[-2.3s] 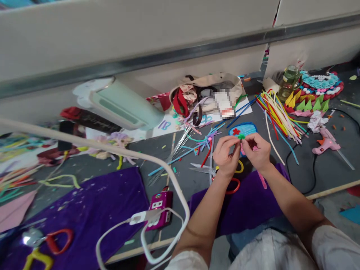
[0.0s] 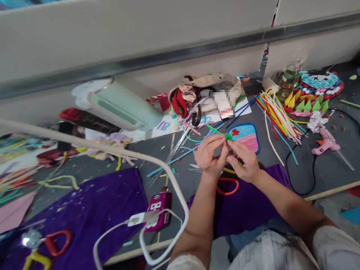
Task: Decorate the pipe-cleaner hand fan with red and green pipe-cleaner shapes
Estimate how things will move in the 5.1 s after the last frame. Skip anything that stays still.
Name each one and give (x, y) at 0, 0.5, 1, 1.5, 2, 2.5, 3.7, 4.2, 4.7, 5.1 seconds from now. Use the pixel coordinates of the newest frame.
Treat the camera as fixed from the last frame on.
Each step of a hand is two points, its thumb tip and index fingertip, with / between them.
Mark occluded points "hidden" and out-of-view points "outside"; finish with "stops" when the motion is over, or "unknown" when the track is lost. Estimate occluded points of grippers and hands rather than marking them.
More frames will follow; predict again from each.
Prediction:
green pipe-cleaner flower: (228, 137) (233, 131) (236, 137) (241, 139) (245, 140) (206, 136) (145, 141) (178, 132) (184, 135) (184, 135)
green pipe-cleaner stem: (215, 130) (229, 136) (242, 142) (248, 141) (245, 121) (174, 124) (76, 181) (122, 165) (127, 168) (133, 172)
red and yellow scissors: (222, 175) (222, 175) (222, 175) (222, 175) (222, 175) (215, 179) (224, 210) (245, 203) (206, 178) (198, 176)
left hand: (226, 143)/(226, 140) (229, 138)/(229, 137) (233, 137)/(234, 136) (220, 133)/(220, 128) (249, 145)/(247, 141) (204, 134)/(202, 136) (138, 143)/(142, 144) (171, 136)/(176, 136) (181, 140)/(184, 140) (182, 140)/(185, 142)
right hand: (229, 158)/(224, 142) (234, 151)/(231, 137) (256, 129)/(252, 132) (262, 147)/(263, 149) (244, 137)/(248, 139) (228, 163)/(227, 159) (237, 205)/(231, 199) (250, 212)/(249, 195) (204, 178)/(208, 167) (195, 176)/(203, 163)

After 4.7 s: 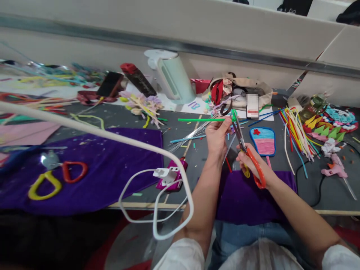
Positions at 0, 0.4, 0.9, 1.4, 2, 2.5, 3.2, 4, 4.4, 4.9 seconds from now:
green pipe-cleaner flower: (233, 116) (233, 115) (238, 116) (240, 123) hidden hidden (244, 146) (255, 140) (261, 137) (262, 139)
green pipe-cleaner stem: (201, 120) (201, 125) (205, 125) (213, 123) (213, 121) (215, 125) (218, 132) stops
red and yellow scissors: (245, 151) (244, 147) (246, 144) (253, 151) (260, 159) (254, 161) (263, 151) (244, 165) stops
left hand: (232, 117)/(229, 120) (232, 118)/(229, 122) (236, 120)/(232, 123) (240, 125)/(236, 127) (221, 134)/(216, 140) (236, 125)/(235, 125) (245, 150)/(245, 148) (259, 144)/(255, 140) (263, 138)/(258, 136) (263, 140)/(260, 137)
right hand: (238, 154)/(237, 149) (235, 148)/(237, 143) (237, 145)/(237, 141) unknown

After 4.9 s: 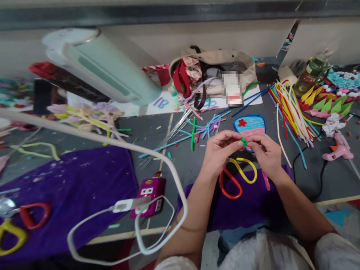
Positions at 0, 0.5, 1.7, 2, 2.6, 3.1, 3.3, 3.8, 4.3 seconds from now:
left hand: (244, 143)/(241, 138) (246, 146)/(244, 142) (247, 146)/(243, 137) (247, 145)/(244, 136) (250, 144)/(248, 134) (247, 138)/(247, 134) (248, 140)/(247, 134) (247, 140)/(245, 135) (249, 142)/(244, 136)

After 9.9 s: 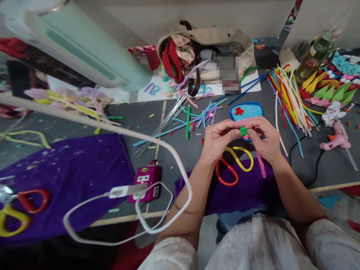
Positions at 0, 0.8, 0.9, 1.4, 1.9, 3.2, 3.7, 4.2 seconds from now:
green pipe-cleaner flower: (243, 131) (243, 126) (242, 125) (242, 126) (243, 127) (238, 120) (234, 122) (229, 123)
pink hot glue gun: (339, 137) (339, 137) (339, 137) (339, 137) (339, 137) (338, 134) outside (318, 128)
left hand: (243, 132)/(242, 126) (246, 131)/(245, 122) (245, 130)/(245, 123) (244, 131)/(245, 124) (245, 131)/(245, 123) (238, 124)/(237, 117) (237, 130)/(234, 118) (233, 128)/(229, 122)
right hand: (248, 130)/(245, 133) (248, 127)/(245, 127) (247, 127)/(245, 127) (245, 129)/(247, 125) (244, 129)/(247, 126) (329, 139)/(345, 138) outside (298, 141)/(297, 131)

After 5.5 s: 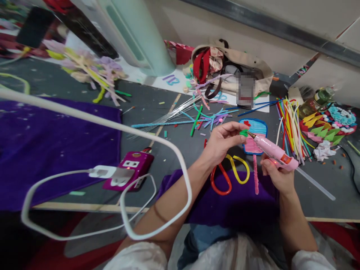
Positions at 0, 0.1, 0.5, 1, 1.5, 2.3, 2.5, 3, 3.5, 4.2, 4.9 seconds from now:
green pipe-cleaner flower: (244, 133) (243, 133) (244, 133) (243, 132) (241, 131) (240, 132) (240, 132) (240, 131) (241, 131) (243, 136) (247, 140)
pink hot glue gun: (276, 153) (275, 153) (276, 153) (277, 152) (281, 153) (279, 154) (281, 155) (340, 161) (327, 168) (334, 174) (337, 173)
left hand: (250, 140)/(248, 130) (249, 140)/(248, 130) (249, 140)/(248, 130) (248, 138)/(246, 128) (245, 136)/(242, 131) (245, 136)/(242, 133) (244, 135)/(241, 132) (243, 134)/(242, 130) (245, 135)/(243, 131) (247, 139)/(246, 134) (250, 144)/(251, 140)
right hand: (262, 161)/(262, 161) (262, 161)/(262, 161) (263, 161)/(263, 161) (265, 160)/(265, 160) (267, 161)/(267, 158) (264, 163)/(264, 156) (265, 163)/(265, 158) (333, 162)/(332, 160) (326, 166)/(327, 166) (316, 173)/(331, 166) (255, 147)/(256, 140)

